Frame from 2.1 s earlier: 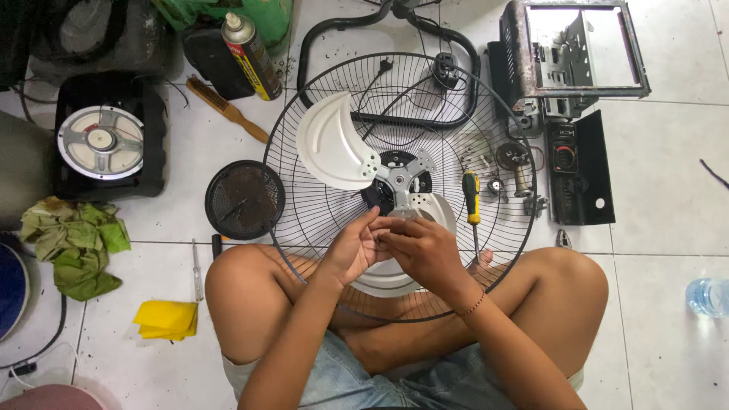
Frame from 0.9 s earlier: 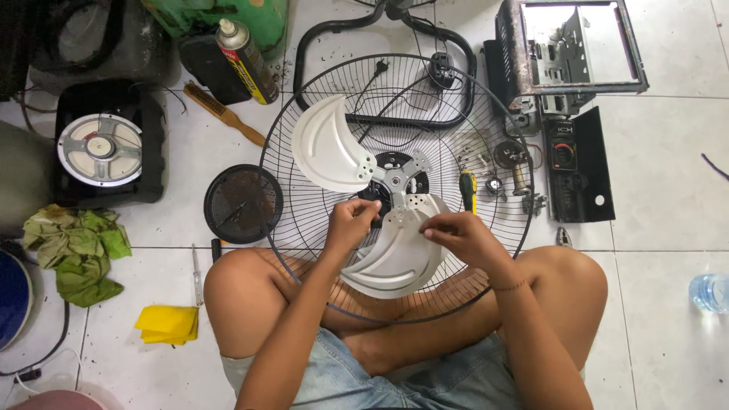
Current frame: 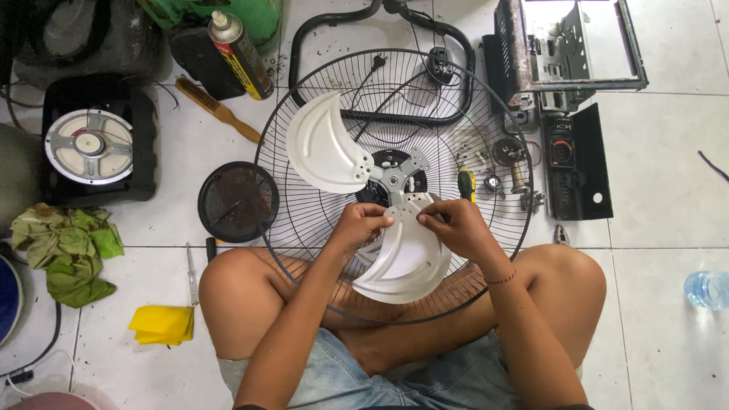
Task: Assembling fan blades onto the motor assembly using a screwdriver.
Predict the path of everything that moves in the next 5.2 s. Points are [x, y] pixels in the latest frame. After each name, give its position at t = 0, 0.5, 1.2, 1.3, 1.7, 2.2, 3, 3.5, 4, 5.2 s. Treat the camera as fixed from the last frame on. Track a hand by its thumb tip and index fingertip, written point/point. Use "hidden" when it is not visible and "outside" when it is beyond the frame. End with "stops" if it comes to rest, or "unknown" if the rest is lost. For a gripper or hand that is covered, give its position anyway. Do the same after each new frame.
right hand: [422, 220]/[419, 217] [420, 223]/[415, 221] [440, 205]/[434, 193] [432, 206]/[427, 197] [409, 202]/[398, 199] [400, 211]/[398, 208] [399, 209]/[393, 204] [400, 209]/[395, 205] [397, 209]/[396, 206] [394, 206]/[398, 206]

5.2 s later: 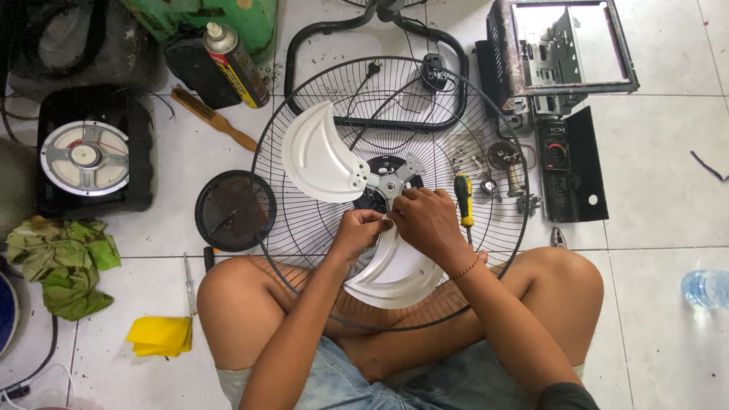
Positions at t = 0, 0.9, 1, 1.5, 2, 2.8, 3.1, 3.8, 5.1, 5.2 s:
yellow and black screwdriver: [465, 207] [440, 175] [428, 182] [419, 184] [387, 201] [377, 199] [379, 198] [389, 192] stops
right hand: [392, 212]/[396, 213] [443, 179]/[487, 128] [427, 189]/[466, 142] [415, 194]/[444, 153] [379, 208]/[373, 175] [377, 207]/[362, 190] [382, 201]/[369, 184] [384, 197]/[358, 173] [374, 205]/[365, 188] [381, 200]/[366, 187]

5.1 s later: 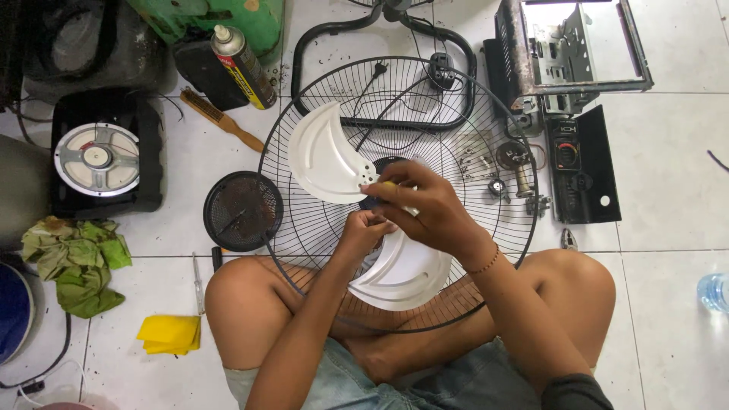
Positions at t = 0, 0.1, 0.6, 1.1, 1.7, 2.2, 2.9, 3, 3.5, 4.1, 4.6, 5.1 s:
yellow and black screwdriver: [387, 190] [384, 195] [385, 200] [386, 200] [381, 199] [384, 207] [379, 206] [383, 209] [483, 153] [458, 191] stops
left hand: [393, 228]/[390, 228] [394, 226]/[394, 223] [393, 229]/[392, 225] [394, 227]/[393, 226] [395, 229]/[393, 228] [398, 227]/[396, 222] [398, 226]/[396, 225] [396, 226]/[395, 225] [382, 212]/[382, 217] [374, 193]/[397, 188] [400, 198]/[409, 187] [398, 224]/[395, 215]
right hand: [377, 205]/[367, 188] [384, 200]/[368, 187] [377, 212]/[374, 188] [379, 215]/[366, 200] [377, 215]/[365, 205] [399, 211]/[376, 201] [389, 214]/[373, 194] [384, 220]/[368, 199] [478, 141]/[484, 107] [403, 224]/[393, 221] [404, 226]/[397, 218] [417, 218]/[413, 214]

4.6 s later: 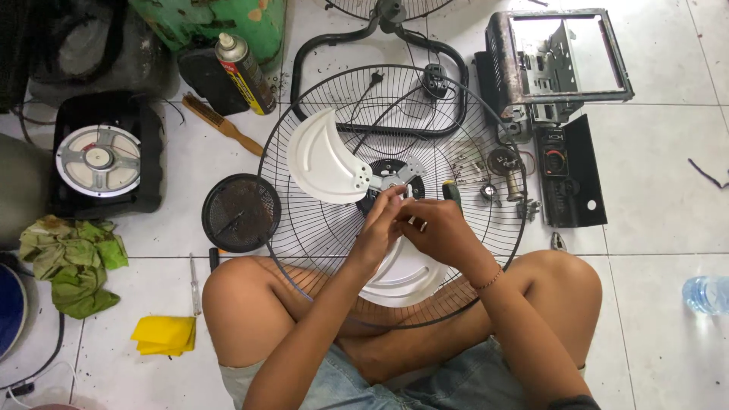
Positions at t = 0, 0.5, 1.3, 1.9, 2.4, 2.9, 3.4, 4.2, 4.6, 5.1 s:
yellow and black screwdriver: [452, 196] [452, 196] [452, 196] [452, 196] [452, 196] [452, 196] [455, 204] [426, 184] stops
left hand: [395, 197]/[404, 188] [394, 224]/[391, 217] [392, 235]/[395, 230] [392, 236]/[394, 230] [395, 235]/[397, 229] [398, 235]/[399, 229] [397, 231]/[398, 223] [394, 233]/[395, 229] stops
right hand: [399, 225]/[392, 216] [411, 218]/[408, 214] [414, 219]/[407, 219] [408, 221]/[405, 219] [410, 222]/[406, 216] [412, 218]/[413, 219] [447, 214]/[460, 192] [425, 193]/[447, 152] [421, 194]/[442, 153] [421, 198]/[439, 156]

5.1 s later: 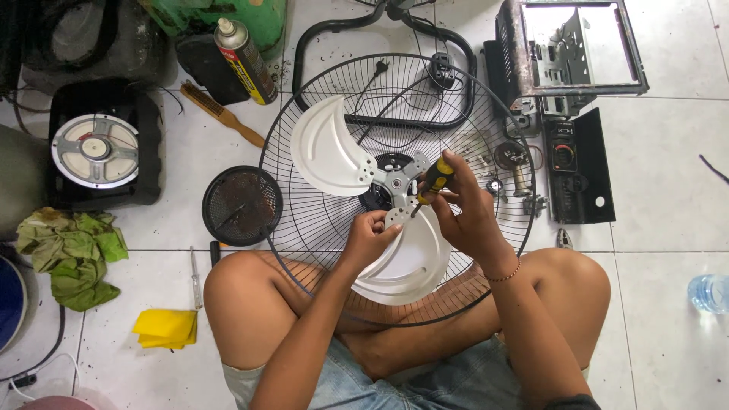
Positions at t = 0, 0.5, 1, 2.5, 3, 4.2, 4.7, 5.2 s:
yellow and black screwdriver: [434, 182] [422, 196] [406, 186] [411, 193] [407, 197] [412, 197] [409, 199] [467, 170]
right hand: [429, 195]/[450, 151] [407, 204]/[414, 174] [404, 194]/[394, 171] [400, 192]/[385, 179] [392, 202]/[390, 185] [395, 205]/[391, 180] [404, 204]/[392, 191] [453, 168]/[485, 130]

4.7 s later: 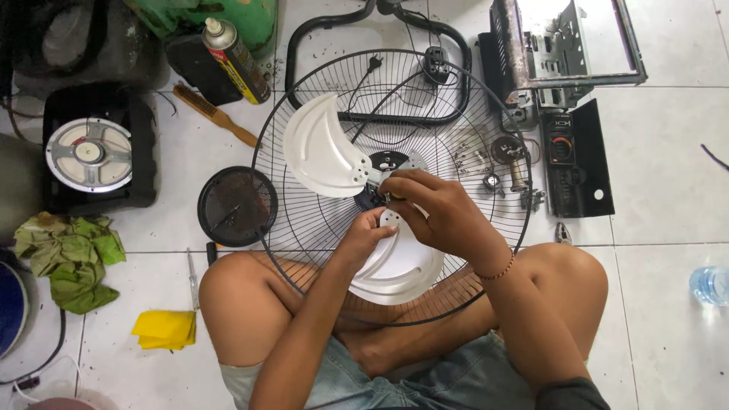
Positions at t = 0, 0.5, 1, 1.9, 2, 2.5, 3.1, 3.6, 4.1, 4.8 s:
yellow and black screwdriver: [398, 197] [456, 166] [458, 205] [460, 209] [459, 209] [461, 194] stops
left hand: [402, 229]/[405, 211] [397, 229]/[394, 213] [269, 192]/[267, 191] [222, 213]/[220, 213] [223, 214]/[223, 214] [296, 220]/[291, 214] [381, 205]/[384, 205] [389, 229]/[394, 215] [390, 218]/[393, 215] [386, 218]/[391, 216]
right hand: [393, 202]/[380, 190] [442, 164]/[474, 125] [447, 189]/[458, 171] [458, 177]/[466, 164] [460, 177]/[467, 164] [396, 216]/[387, 205] [392, 206]/[384, 198] [397, 215]/[389, 214] [397, 218]/[387, 213] [390, 220]/[385, 215]

